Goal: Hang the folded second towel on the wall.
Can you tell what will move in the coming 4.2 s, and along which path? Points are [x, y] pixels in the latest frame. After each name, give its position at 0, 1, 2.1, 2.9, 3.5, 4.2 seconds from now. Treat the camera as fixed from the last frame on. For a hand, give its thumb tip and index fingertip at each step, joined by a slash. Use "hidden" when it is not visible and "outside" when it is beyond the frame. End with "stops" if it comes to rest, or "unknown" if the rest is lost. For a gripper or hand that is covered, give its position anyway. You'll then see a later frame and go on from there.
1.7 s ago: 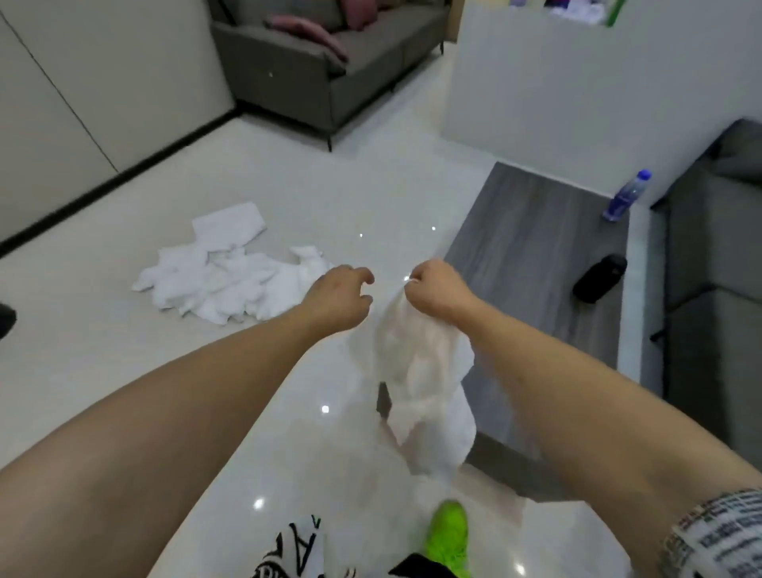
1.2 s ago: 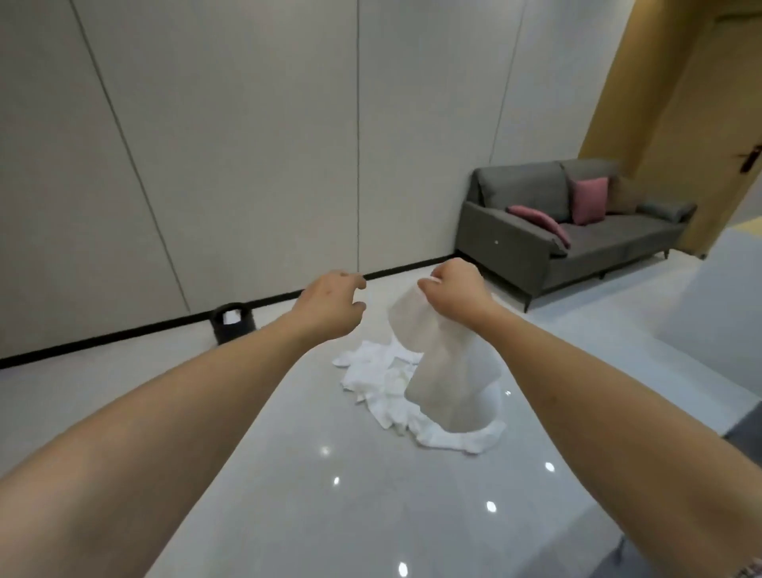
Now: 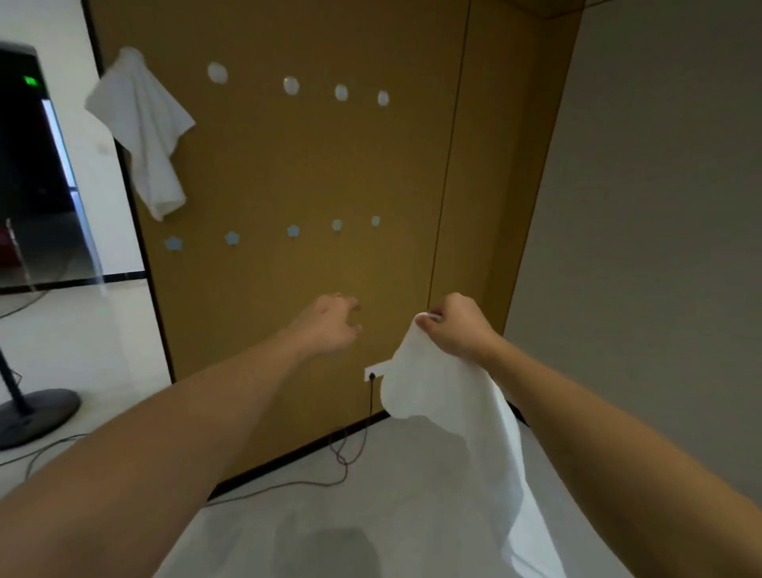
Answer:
white towel: [464, 411] [308, 236] [237, 150] [235, 153] [220, 144] hidden
left hand: [361, 324]/[361, 303] [289, 191]/[288, 197] [213, 84]/[220, 84] [221, 142]/[216, 139] [278, 185]/[282, 175] [577, 365]/[591, 350]
right hand: [417, 314]/[426, 331] [298, 193]/[312, 199] [236, 81]/[228, 87] [231, 129]/[231, 127] [288, 204]/[298, 193] [592, 396]/[624, 381]

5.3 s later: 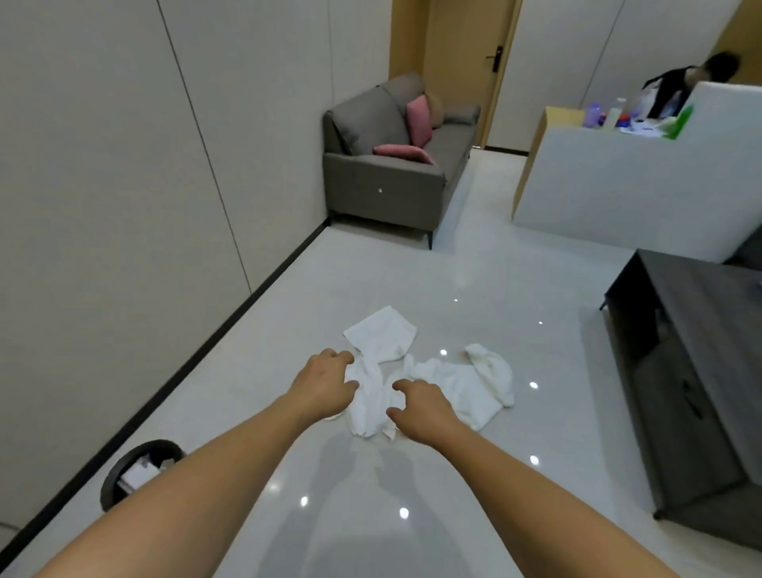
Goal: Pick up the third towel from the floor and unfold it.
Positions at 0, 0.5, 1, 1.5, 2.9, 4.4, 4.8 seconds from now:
white towel: [438, 379] [438, 379] [438, 379] [412, 388] [560, 262] outside outside
left hand: [355, 380]/[350, 357] [390, 302]/[387, 293] [368, 355]/[366, 353] [369, 390]/[368, 387] [577, 229]/[597, 236] outside outside
right hand: [388, 408]/[396, 383] [415, 318]/[419, 313] [392, 367]/[396, 371] [416, 379]/[421, 374] [598, 233]/[611, 213] outside outside

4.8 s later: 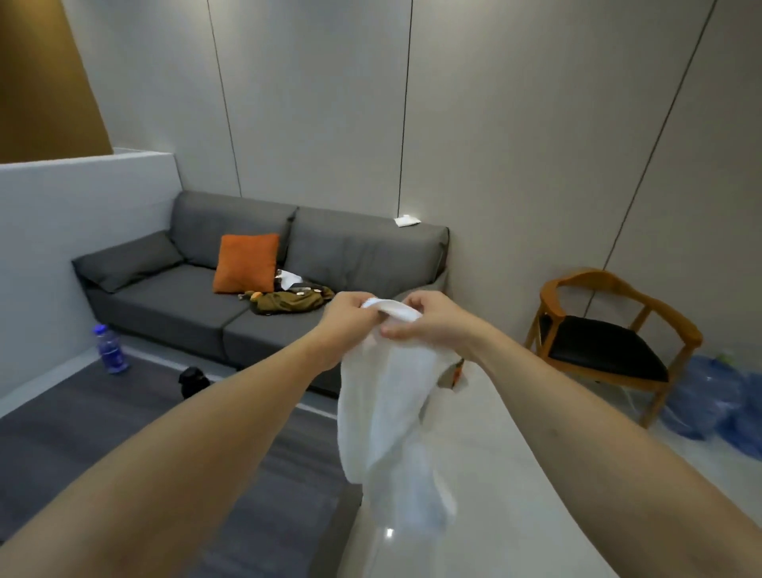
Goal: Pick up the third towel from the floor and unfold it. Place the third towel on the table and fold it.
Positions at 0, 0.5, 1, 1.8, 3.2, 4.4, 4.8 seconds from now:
white towel: [387, 411] [332, 324] [284, 353] [67, 372] [270, 484] [269, 534] [273, 535]
left hand: [381, 313]/[385, 317] [348, 246]/[353, 242] [234, 251]/[229, 260] outside [244, 551]/[247, 554] outside outside
right hand: [379, 329]/[399, 327] [342, 245]/[342, 246] [246, 262]/[258, 271] [71, 254]/[76, 247] [319, 431]/[321, 436] [272, 476]/[268, 469] [281, 483]/[265, 479]

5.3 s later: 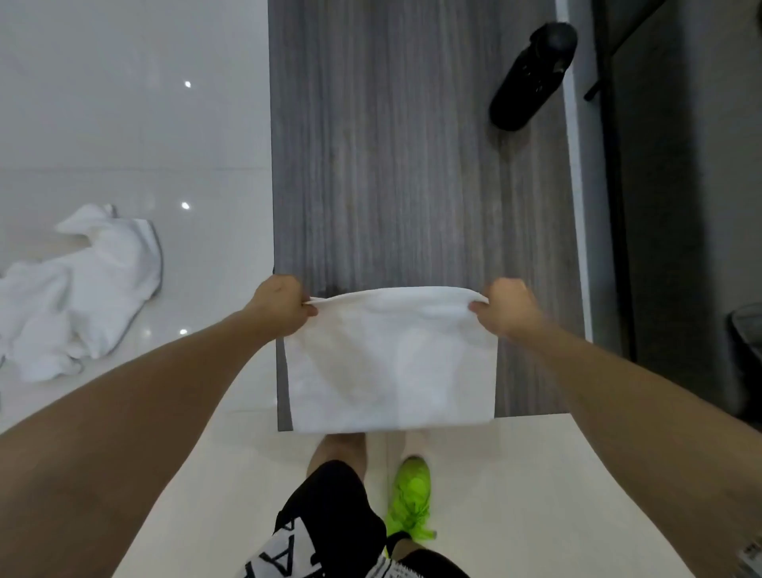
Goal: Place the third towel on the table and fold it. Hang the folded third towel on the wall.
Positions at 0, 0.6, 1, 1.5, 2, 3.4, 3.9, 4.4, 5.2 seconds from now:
white towel: [391, 360] outside [406, 225] [411, 331] [407, 326] hidden hidden hidden hidden
left hand: [314, 303]/[300, 304] [250, 26]/[243, 12] [292, 276]/[297, 251] [324, 422]/[333, 413] [379, 250]/[378, 237] unknown
right hand: [475, 303]/[488, 310] [615, 63]/[595, 65] [524, 279]/[524, 262] [503, 424]/[498, 408] [420, 256]/[416, 238] unknown

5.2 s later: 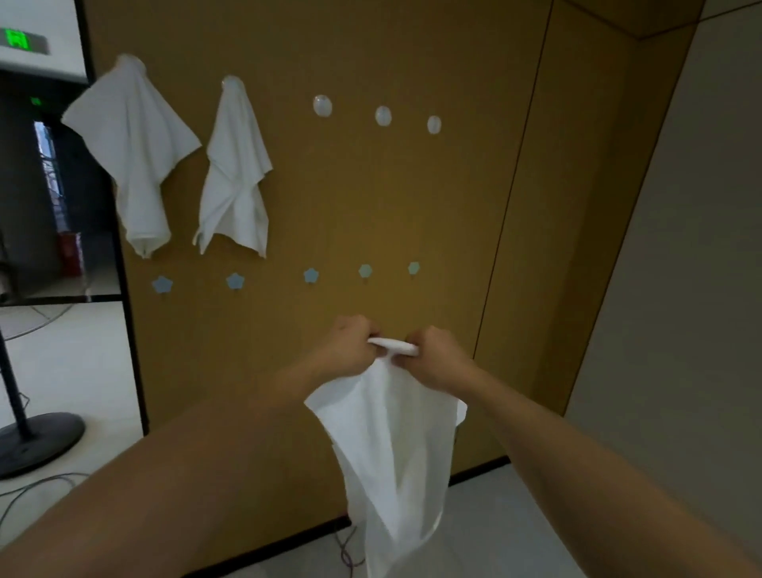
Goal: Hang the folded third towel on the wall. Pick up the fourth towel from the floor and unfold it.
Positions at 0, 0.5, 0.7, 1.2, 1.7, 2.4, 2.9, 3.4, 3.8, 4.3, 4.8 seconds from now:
white towel: [391, 447] [352, 288] [347, 256] [330, 176] [325, 176] [338, 188] [322, 177] [318, 177] hidden hidden hidden
left hand: [381, 346]/[376, 354] [327, 232]/[326, 234] [325, 205]/[319, 201] [297, 106]/[314, 107] [309, 116]/[312, 108] [323, 143]/[326, 140] [314, 175]/[313, 162] [404, 249]/[410, 235] [663, 410]/[681, 390] unknown
right hand: [396, 357]/[412, 366] [368, 247]/[372, 240] [362, 223]/[365, 212] [345, 119]/[337, 112] [335, 119]/[331, 117] [327, 131]/[330, 118] [329, 194]/[341, 176] [416, 263]/[435, 243] [690, 448]/[731, 429] unknown

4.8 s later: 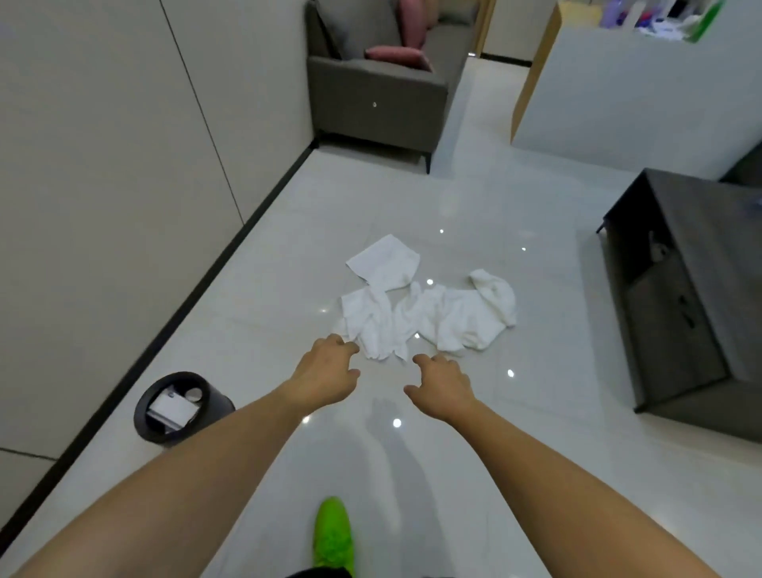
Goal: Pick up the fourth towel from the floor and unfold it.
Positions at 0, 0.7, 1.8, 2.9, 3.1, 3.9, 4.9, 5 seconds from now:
white towel: [407, 319] [407, 319] [402, 313] [428, 286] [458, 260] outside outside outside
left hand: [357, 367]/[353, 344] [369, 290]/[366, 284] [375, 324]/[376, 322] [421, 257]/[421, 250] [474, 208]/[484, 194] outside outside outside
right hand: [405, 385]/[417, 361] [410, 320]/[415, 319] [402, 346]/[402, 349] [448, 249]/[444, 253] [487, 190]/[484, 195] outside outside outside

